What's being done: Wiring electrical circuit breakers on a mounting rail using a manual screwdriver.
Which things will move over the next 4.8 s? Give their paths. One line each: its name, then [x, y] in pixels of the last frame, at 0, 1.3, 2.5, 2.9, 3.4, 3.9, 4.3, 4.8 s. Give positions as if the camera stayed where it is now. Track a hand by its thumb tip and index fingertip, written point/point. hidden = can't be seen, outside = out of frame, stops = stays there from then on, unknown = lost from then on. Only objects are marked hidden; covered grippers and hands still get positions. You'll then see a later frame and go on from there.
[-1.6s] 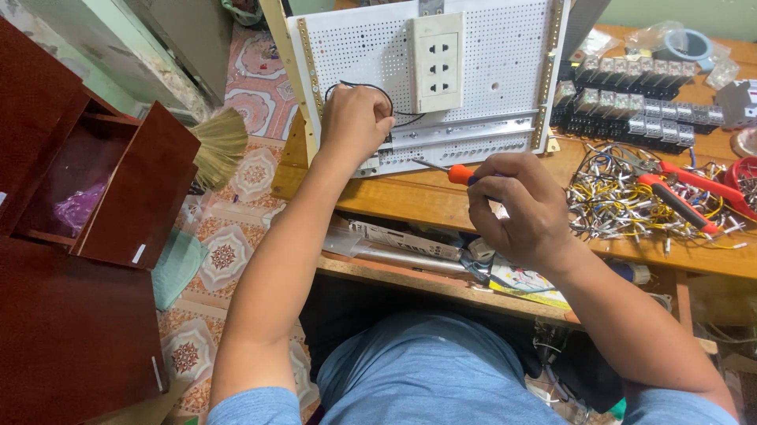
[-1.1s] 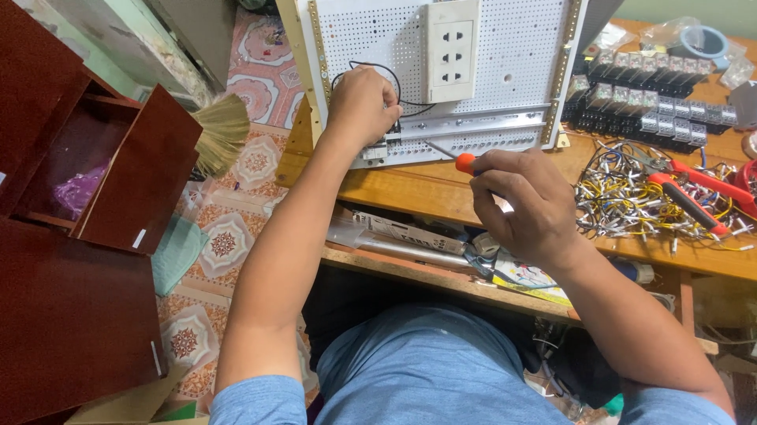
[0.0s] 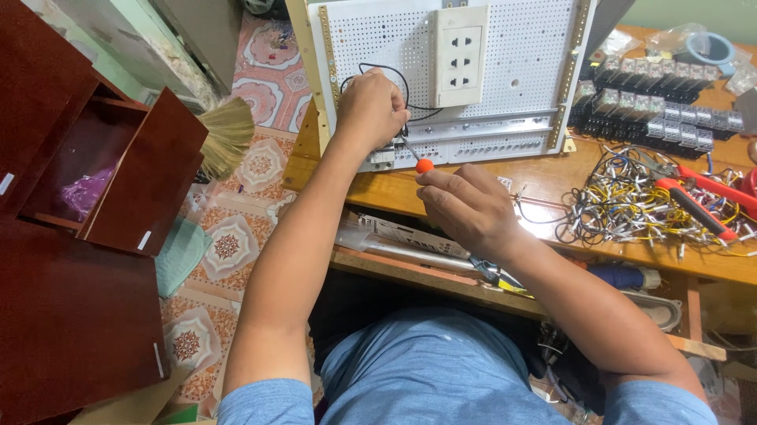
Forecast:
right hand: [421, 191]/[422, 191] [407, 206]/[428, 166] [427, 217]/[429, 187] [441, 202]/[427, 175] [427, 204]/[431, 176] [424, 204]/[443, 170] [416, 209]/[427, 174] [417, 200]/[435, 173]

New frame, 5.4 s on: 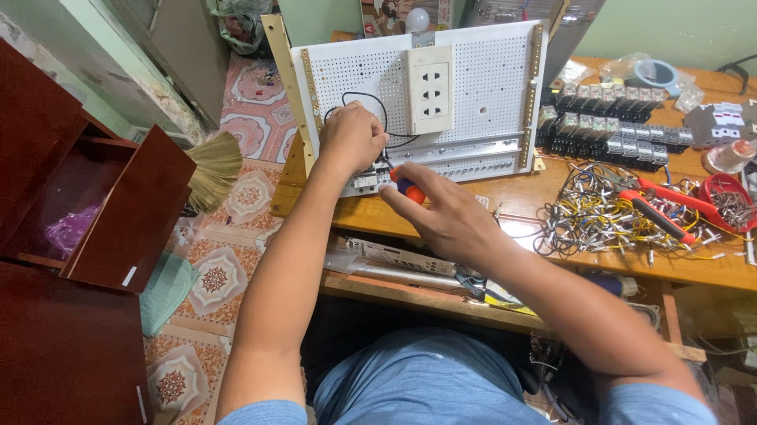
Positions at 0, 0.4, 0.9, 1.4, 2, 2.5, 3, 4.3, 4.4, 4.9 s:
orange and blue screwdriver: [402, 183] [398, 178] [393, 178] [397, 178] [392, 178] [388, 176] [418, 185] [466, 217] stops
looped black wire: [365, 94] [363, 93] [365, 92] [364, 92] [363, 92] [363, 93] [360, 99] [369, 107] [366, 118] [356, 113]
left hand: [379, 134]/[379, 145] [376, 134]/[377, 145] [376, 134]/[377, 145] [376, 135]/[377, 146] [374, 135]/[375, 148] [374, 136]/[375, 147] [382, 131]/[379, 138] [378, 114]/[381, 113] [372, 115]/[369, 117] [356, 109]/[348, 111]
right hand: [400, 207]/[386, 191] [392, 207]/[396, 188] [395, 194]/[409, 182] [399, 205]/[402, 190] [397, 208]/[399, 193] [385, 191]/[403, 186] [408, 194]/[427, 183] [474, 213]/[479, 206] stops

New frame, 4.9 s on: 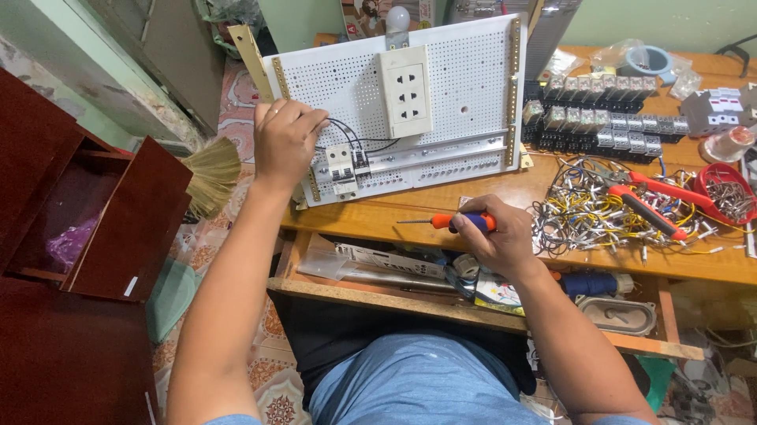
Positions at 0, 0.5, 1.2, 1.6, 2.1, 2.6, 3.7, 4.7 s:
orange and blue screwdriver: [448, 221] [449, 221] [647, 205] [612, 314] [585, 310] [579, 309] [572, 308] [567, 301]
short black wire with white ferrules: hidden hidden [499, 237] [499, 237] [499, 237] [530, 175] [527, 194] [484, 153]
left hand: [331, 115]/[324, 118] [311, 127]/[305, 117] [398, 238]/[387, 216] [464, 239]/[459, 216] [495, 212]/[487, 205] [509, 137]/[507, 136] [522, 196]/[524, 182] [469, 158]/[466, 154]
right hand: [457, 218]/[465, 209] [457, 220]/[467, 211] [718, 205]/[697, 198] [619, 278]/[597, 296] [590, 266]/[576, 293] [582, 270]/[572, 290] [567, 267]/[562, 290] [586, 260]/[562, 274]

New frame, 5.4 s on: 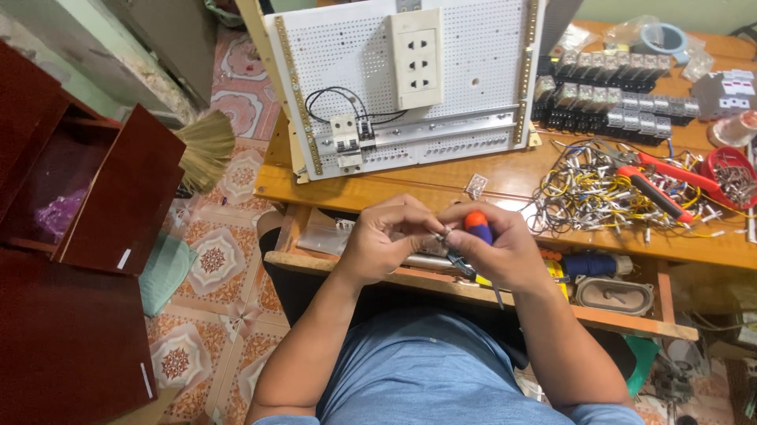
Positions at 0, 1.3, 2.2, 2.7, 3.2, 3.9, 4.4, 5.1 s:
orange and blue screwdriver: [484, 244] [448, 242] [429, 191] [402, 187] [405, 190] [412, 186] [408, 213] [369, 200]
short black wire with white ferrules: [442, 237] [397, 233] [392, 217] [365, 201] [380, 204] [384, 217] [370, 210] [374, 204]
left hand: [444, 238]/[442, 225] [379, 216]/[370, 205] [367, 209]/[362, 203] [366, 209]/[362, 202] [376, 214]/[374, 204] [372, 206]/[371, 200] [349, 187]/[353, 182] [353, 189]/[355, 181]
right hand: [439, 238]/[433, 214] [413, 234]/[418, 231] [394, 192]/[398, 189] [369, 193]/[372, 190] [381, 198]/[386, 202] [387, 185]/[391, 190] [384, 243]/[394, 204] [369, 241]/[376, 211]

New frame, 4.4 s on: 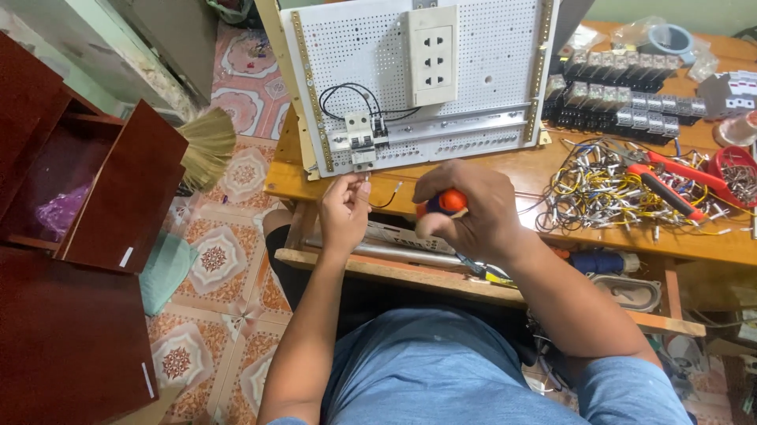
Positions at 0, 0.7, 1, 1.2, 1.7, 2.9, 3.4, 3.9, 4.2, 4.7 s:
orange and blue screwdriver: [433, 207] [392, 193] [382, 193] [378, 191] [369, 192] hidden hidden [387, 189] [379, 197] [382, 188]
short black wire with white ferrules: [383, 205] [387, 199] [388, 199] [400, 183] [401, 187] [334, 158] [339, 165] [353, 177] [361, 184] [376, 196]
left hand: [363, 183]/[366, 177] [366, 184]/[368, 177] [368, 183]/[369, 176] [369, 180]/[369, 174] [368, 188]/[366, 178] [314, 134]/[313, 136] [319, 144]/[319, 144] [323, 147]/[324, 149] [341, 176]/[338, 175] [378, 191]/[374, 180]
right hand: [411, 236]/[417, 198] [392, 235]/[398, 205] [374, 235]/[385, 212] [369, 225]/[371, 216] [359, 227]/[352, 220] [356, 197]/[350, 191] [355, 211]/[363, 191] [367, 205]/[362, 193] [370, 221]/[367, 205] [374, 222]/[376, 216]

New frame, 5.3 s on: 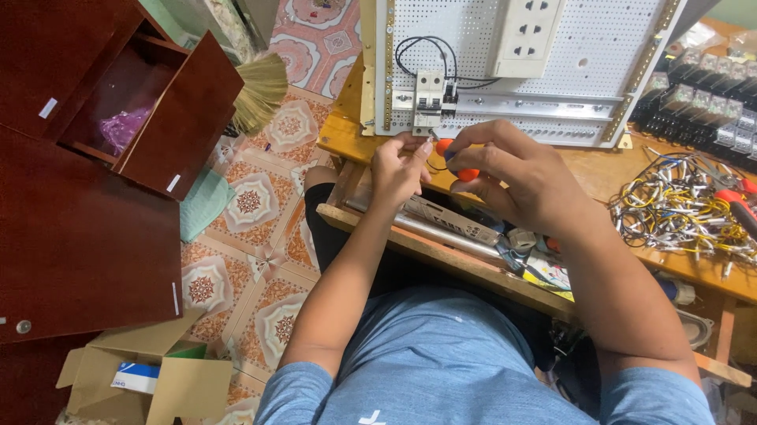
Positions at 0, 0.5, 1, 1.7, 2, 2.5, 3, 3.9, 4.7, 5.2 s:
orange and blue screwdriver: [450, 151] [446, 153] [457, 170] [455, 153] [453, 159] [453, 161] [455, 147] [430, 169] [468, 161] [560, 172]
short black wire with white ferrules: [436, 168] [438, 166] [448, 155] [460, 142] [461, 141] [461, 140] [461, 144] hidden [458, 143] [446, 164]
right hand: [452, 182]/[452, 166] [450, 180]/[452, 164] [431, 197]/[448, 172] [435, 197]/[434, 171] [433, 197]/[420, 168] [439, 197]/[421, 167] [448, 183]/[425, 177] [428, 177]/[425, 166] [462, 177]/[480, 170] [576, 153]/[588, 155]

